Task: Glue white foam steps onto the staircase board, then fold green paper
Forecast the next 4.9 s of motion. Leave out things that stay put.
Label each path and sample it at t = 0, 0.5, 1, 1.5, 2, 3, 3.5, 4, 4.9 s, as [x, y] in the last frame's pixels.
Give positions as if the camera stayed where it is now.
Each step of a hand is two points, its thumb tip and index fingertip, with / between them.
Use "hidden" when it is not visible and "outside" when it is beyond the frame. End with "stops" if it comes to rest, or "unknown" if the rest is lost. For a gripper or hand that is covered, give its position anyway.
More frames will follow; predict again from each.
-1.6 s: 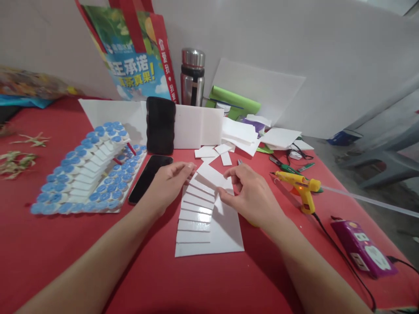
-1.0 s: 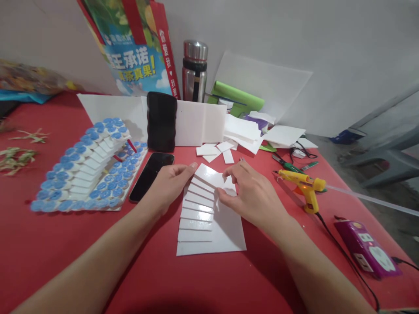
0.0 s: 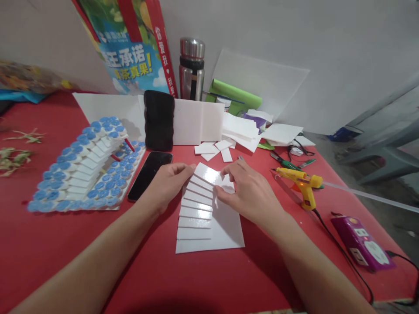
left hand: [202, 164]/[195, 178] [202, 165]/[198, 176] [203, 164]/[200, 173] [205, 170]/[198, 176] [207, 172]/[198, 177] [207, 173]/[201, 176] [208, 172]/[205, 179] [207, 171]/[204, 180] [215, 183]/[203, 187]
right hand: [219, 185]/[223, 179] [221, 185]/[227, 175] [218, 176]/[226, 187] [215, 178]/[227, 187] [215, 180]/[228, 188] [216, 181]/[228, 189] [211, 182]/[229, 188] [210, 185]/[230, 189] [210, 184]/[227, 190]

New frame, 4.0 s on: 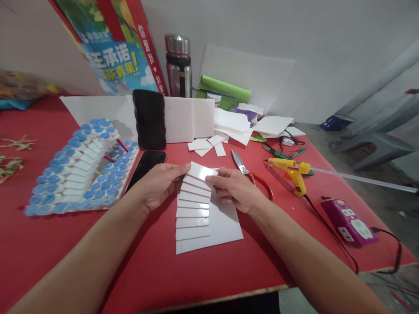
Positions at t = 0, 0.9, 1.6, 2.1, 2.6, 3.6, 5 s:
white foam staircase board: [208, 209] [208, 209] [208, 209] [208, 209] [208, 209] [208, 209] [211, 199]
small white foam step: [200, 173] [199, 172] [201, 173] [201, 173] [201, 173] [201, 173] [234, 165]
left hand: [199, 166]/[197, 174] [206, 177]/[196, 182] [191, 175]/[172, 155] [191, 187]/[172, 165] [184, 195]/[174, 196] [151, 246]/[115, 206] [157, 189]/[145, 171]
right hand: [202, 179]/[223, 182] [202, 178]/[220, 182] [211, 168]/[218, 178] [219, 165]/[225, 174] [219, 167]/[225, 173] [228, 171]/[215, 158] [247, 177]/[251, 188]

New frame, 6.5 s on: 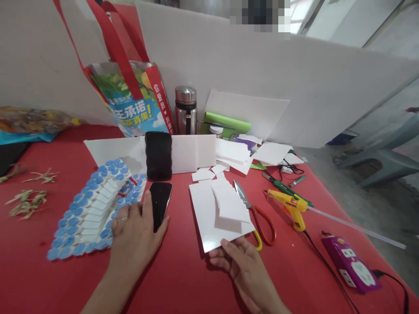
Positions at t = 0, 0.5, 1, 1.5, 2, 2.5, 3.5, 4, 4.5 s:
white foam staircase board: [221, 212] [223, 208] [219, 207] [218, 208] [216, 209] [217, 208] [210, 214] [171, 216] [164, 201]
small white foam step: [234, 210] [239, 213] [234, 207] [235, 208] [234, 209] [235, 208] [225, 213] hidden hidden
black smartphone: [158, 204] [171, 221] [172, 225] [161, 238] [169, 241] [168, 240] [136, 250] [162, 240] [191, 228]
left hand: [165, 214]/[148, 194] [170, 230]/[154, 204] [171, 234]/[158, 203] [161, 245]/[134, 213] [162, 256]/[167, 233] [164, 253]/[160, 223] [139, 258]/[97, 232] unknown
right hand: [223, 237]/[223, 244] [225, 239]/[224, 246] [222, 236]/[221, 239] [222, 236]/[221, 240] [222, 236]/[222, 242] [223, 236]/[223, 242] [214, 243]/[215, 244] [172, 245]/[167, 258] [226, 236]/[204, 223]

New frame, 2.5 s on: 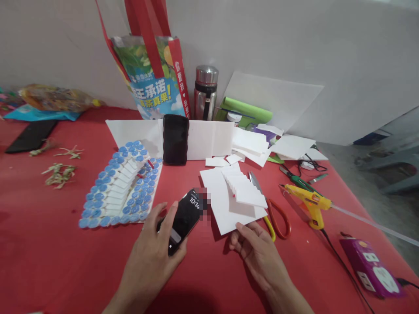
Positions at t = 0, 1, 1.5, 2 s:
white foam staircase board: [233, 195] [227, 200] [189, 198] [185, 182]
small white foam step: [251, 197] [241, 201] hidden hidden
black smartphone: [183, 221] [154, 226] [180, 219] [211, 211]
left hand: [179, 232]/[177, 204] [158, 233]/[120, 205] unknown
right hand: [238, 223]/[236, 228] [230, 228]/[228, 229] [189, 225]/[183, 237] [249, 222]/[222, 207]

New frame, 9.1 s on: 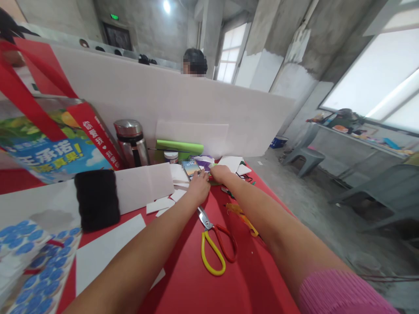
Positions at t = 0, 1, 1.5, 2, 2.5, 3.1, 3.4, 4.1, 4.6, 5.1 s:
small green paper scrap: hidden hidden hidden [217, 171] [220, 169] [220, 173] [220, 177] [220, 174] [221, 182] [216, 184]
left hand: [208, 187]/[207, 186] [222, 186]/[222, 178] [222, 186]/[221, 178] [215, 179]/[215, 181] [216, 180]/[214, 183] [212, 187]/[213, 190] [215, 190]/[215, 191] [218, 181]/[216, 185] [223, 196]/[219, 189] [240, 232]/[230, 212]
right hand: [210, 181]/[211, 175] [242, 156]/[242, 157] [231, 173]/[223, 164] [233, 169]/[226, 164] [235, 167]/[230, 159] [236, 166]/[231, 158] [233, 167]/[228, 160] [231, 173]/[226, 163] [239, 180]/[232, 163] [202, 145]/[199, 139]

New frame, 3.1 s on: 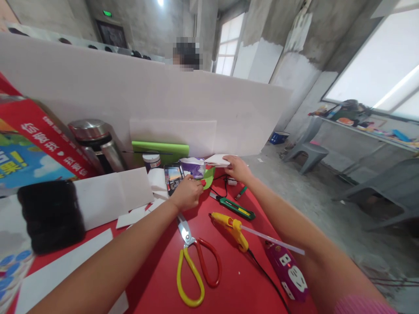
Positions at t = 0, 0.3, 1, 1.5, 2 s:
stack of white foam offcuts: [219, 160] [217, 164] [218, 166] [216, 169] [203, 173]
small green paper scrap: [208, 178] [209, 182] [208, 178] [208, 189] [194, 195]
left hand: [198, 194]/[199, 197] [202, 197]/[203, 198] [205, 187]/[203, 191] [210, 204]/[206, 197] [216, 262]/[207, 233]
right hand: [227, 169]/[221, 159] [224, 170]/[218, 162] [222, 177]/[216, 165] [230, 184]/[222, 166] [184, 147]/[181, 140]

